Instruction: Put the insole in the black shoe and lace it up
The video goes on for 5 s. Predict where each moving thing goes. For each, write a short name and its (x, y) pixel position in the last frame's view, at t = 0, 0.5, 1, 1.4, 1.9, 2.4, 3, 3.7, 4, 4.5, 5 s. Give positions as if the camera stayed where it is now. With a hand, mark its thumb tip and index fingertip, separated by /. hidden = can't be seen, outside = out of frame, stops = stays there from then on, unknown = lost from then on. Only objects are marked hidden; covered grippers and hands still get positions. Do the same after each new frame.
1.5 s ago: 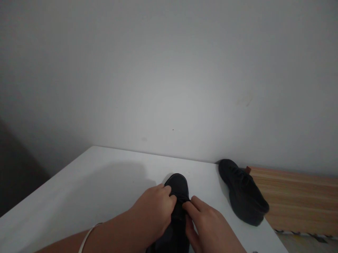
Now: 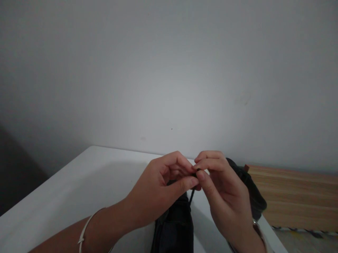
black shoelace: (192, 191) (192, 183) (175, 206) (177, 208) (179, 207) (179, 207) (191, 210) (193, 205) (188, 206) (182, 208) (191, 207)
left hand: (199, 179)/(195, 178) (190, 179)/(192, 170) (142, 184)/(144, 191) (153, 202)/(155, 207) (163, 210)/(167, 219) (165, 226)/(174, 219) (180, 198)/(183, 208) (194, 210)/(195, 213) (187, 211)/(190, 218) (163, 214)/(167, 226) (188, 206)/(186, 201)
right hand: (200, 173)/(195, 171) (196, 180)/(195, 180) (227, 195)/(223, 203) (205, 214)/(204, 217) (196, 218)/(193, 222) (193, 228)/(182, 210) (198, 201)/(192, 204) (193, 191)/(186, 193) (186, 197)/(176, 204) (202, 194)/(199, 199) (207, 202)/(204, 205)

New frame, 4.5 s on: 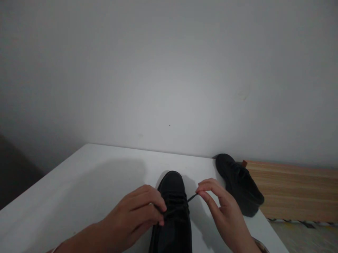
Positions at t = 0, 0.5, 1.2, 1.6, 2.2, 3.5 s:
black shoelace: (180, 206) (189, 205) (186, 204) (185, 217) (184, 210) (178, 205)
left hand: (159, 213)/(164, 224) (186, 203)/(183, 199) (179, 206)/(181, 215) (181, 215)/(180, 214) (169, 215)/(179, 219) (173, 214)/(171, 225)
right hand: (200, 191)/(197, 196) (205, 200)/(201, 203) (199, 198)/(200, 205) (199, 236)/(203, 243) (187, 207)/(180, 203) (191, 212)/(183, 211)

